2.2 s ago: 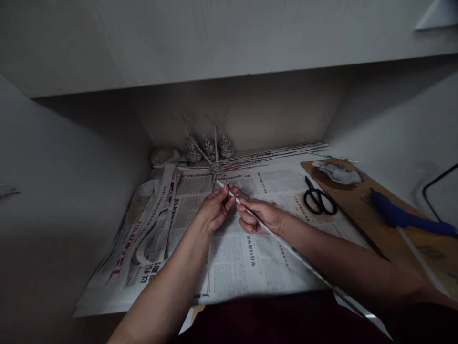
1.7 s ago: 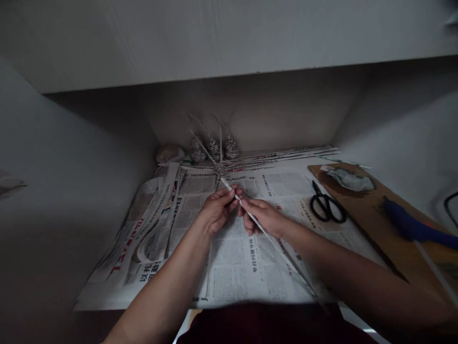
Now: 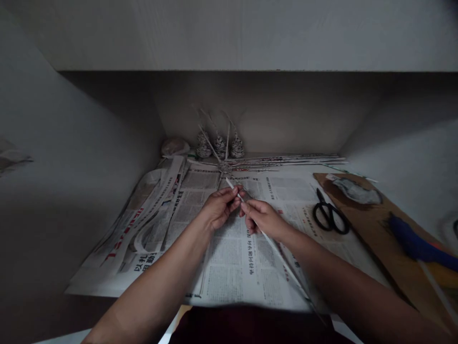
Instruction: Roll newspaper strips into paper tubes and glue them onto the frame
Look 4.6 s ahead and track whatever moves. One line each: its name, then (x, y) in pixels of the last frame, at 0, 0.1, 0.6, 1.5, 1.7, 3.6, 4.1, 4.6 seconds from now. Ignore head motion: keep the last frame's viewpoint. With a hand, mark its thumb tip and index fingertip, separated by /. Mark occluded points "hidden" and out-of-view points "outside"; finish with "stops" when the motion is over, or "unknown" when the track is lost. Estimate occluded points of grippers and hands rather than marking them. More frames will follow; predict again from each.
rolled newspaper tube: (268, 239) (270, 241) (269, 243) (266, 243) (270, 245) (284, 275) stops
blue hot glue gun: (414, 243) (414, 243) (414, 243) (414, 243) (414, 243) outside (321, 245) (305, 236)
left hand: (238, 191)/(241, 188) (238, 191)/(242, 188) (240, 192)/(243, 190) (241, 194)/(243, 192) (248, 198)/(248, 196) (259, 212)/(257, 208) (271, 222)/(267, 212) (271, 222)/(265, 210)
right hand: (244, 202)/(243, 214) (243, 203)/(243, 215) (243, 202)/(243, 214) (245, 201)/(243, 217) (247, 198)/(250, 197) outside/(443, 242) (323, 264)/(316, 268) (303, 255)/(299, 257)

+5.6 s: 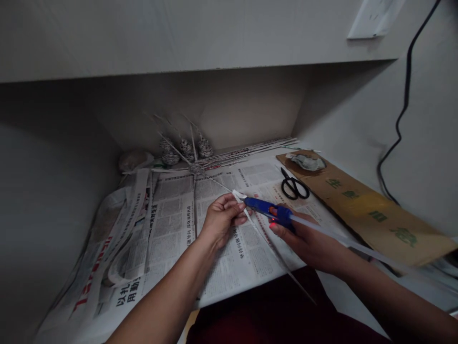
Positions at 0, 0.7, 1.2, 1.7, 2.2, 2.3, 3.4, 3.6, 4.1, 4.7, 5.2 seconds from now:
rolled newspaper tube: (268, 243) (268, 245) (268, 246) (275, 252) (279, 259) (276, 257) (272, 237) (263, 238) (254, 225) (246, 216) (258, 229)
blue hot glue gun: (270, 211) (274, 210) (275, 211) (328, 202) (362, 197) (354, 192) (349, 185) stops
small filled plastic bag: (135, 161) (135, 161) (135, 161) (135, 161) (135, 161) (135, 161) (135, 161) (135, 161) (135, 161) (134, 152) (85, 231)
left hand: (246, 206)/(240, 197) (246, 205)/(240, 197) (246, 205)/(241, 197) (247, 205)/(240, 198) (247, 206)/(239, 203) (245, 205)/(238, 203) (233, 197)/(229, 197) (229, 195)/(227, 194) (162, 170)/(171, 169) (125, 156)/(123, 155) (29, 230)/(34, 208)

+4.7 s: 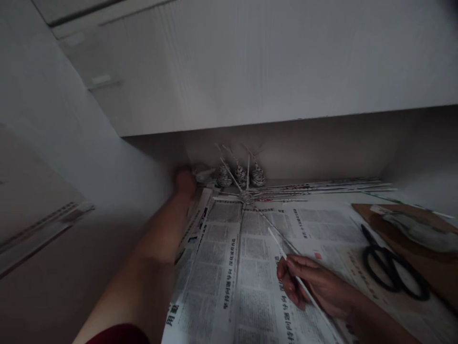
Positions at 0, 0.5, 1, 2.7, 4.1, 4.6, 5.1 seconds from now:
rolled newspaper tube: (306, 290) (326, 323) outside outside (333, 320) outside outside
small filled plastic bag: (200, 174) (163, 246) (125, 331) (130, 327) (130, 319) stops
left hand: (194, 177)/(193, 175) (136, 239)/(142, 220) outside/(94, 335) outside (285, 241)/(286, 235) (295, 253)/(296, 242) (307, 266)/(298, 250)
right hand: (286, 258)/(282, 277) (286, 265)/(281, 280) (288, 270)/(282, 283) (292, 275)/(282, 288) (293, 256)/(288, 275) (308, 270)/(301, 288) (306, 260)/(308, 256)

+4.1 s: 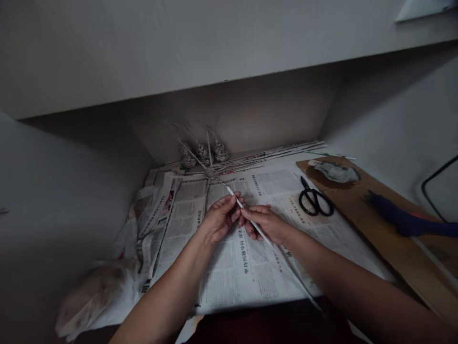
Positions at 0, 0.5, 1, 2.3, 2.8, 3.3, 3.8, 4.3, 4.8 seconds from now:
rolled newspaper tube: (269, 243) (276, 253) (285, 262) (289, 269) (281, 268) (284, 260) (275, 262) (304, 174) hidden
left hand: (236, 199)/(239, 195) (243, 206)/(244, 197) (250, 212)/(246, 203) (245, 208)/(243, 207) (232, 196)/(233, 196) (212, 185)/(215, 185) (202, 183)/(207, 183) (206, 188)/(214, 187) (194, 185)/(208, 191)
right hand: (242, 209)/(240, 224) (251, 215)/(249, 229) (248, 208)/(251, 205) (264, 234)/(264, 251) (265, 242)/(264, 261) (288, 263)/(287, 286) (316, 314)/(328, 329) (300, 174)/(300, 180) (257, 155)/(256, 158)

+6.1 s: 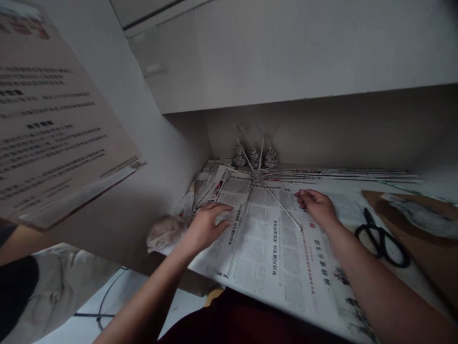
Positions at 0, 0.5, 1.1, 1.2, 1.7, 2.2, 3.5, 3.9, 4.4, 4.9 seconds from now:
small filled plastic bag: (166, 234) (167, 232) (190, 180) (204, 167) (218, 155) stops
newspaper strip: hidden hidden hidden hidden hidden (185, 203) (206, 181) (242, 253) (245, 250) (253, 256)
left hand: (230, 225)/(231, 208) (162, 248)/(149, 228) (180, 177)/(180, 178) (195, 162)/(197, 161) (216, 155)/(217, 153) (197, 172)/(193, 170) (197, 168)/(197, 166) (236, 248)/(245, 237) unknown
right hand: (299, 190)/(296, 194) (299, 190)/(296, 195) (299, 190)/(295, 195) (299, 190)/(296, 195) (300, 190)/(296, 195) (299, 190)/(296, 195) (302, 188)/(299, 193) (260, 207)/(247, 211) (307, 191)/(304, 192) (291, 203)/(283, 205)

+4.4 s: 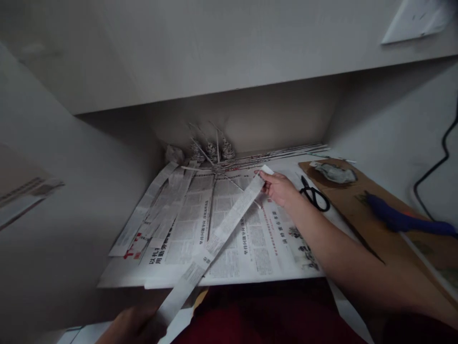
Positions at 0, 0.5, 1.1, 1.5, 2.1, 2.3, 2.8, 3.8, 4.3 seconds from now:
newspaper strip: (216, 243) (224, 245) (232, 236) (229, 241) (228, 240) (229, 241) (227, 231) stops
right hand: (258, 173)/(257, 174) (247, 187)/(242, 190) (280, 170)/(277, 171) unknown

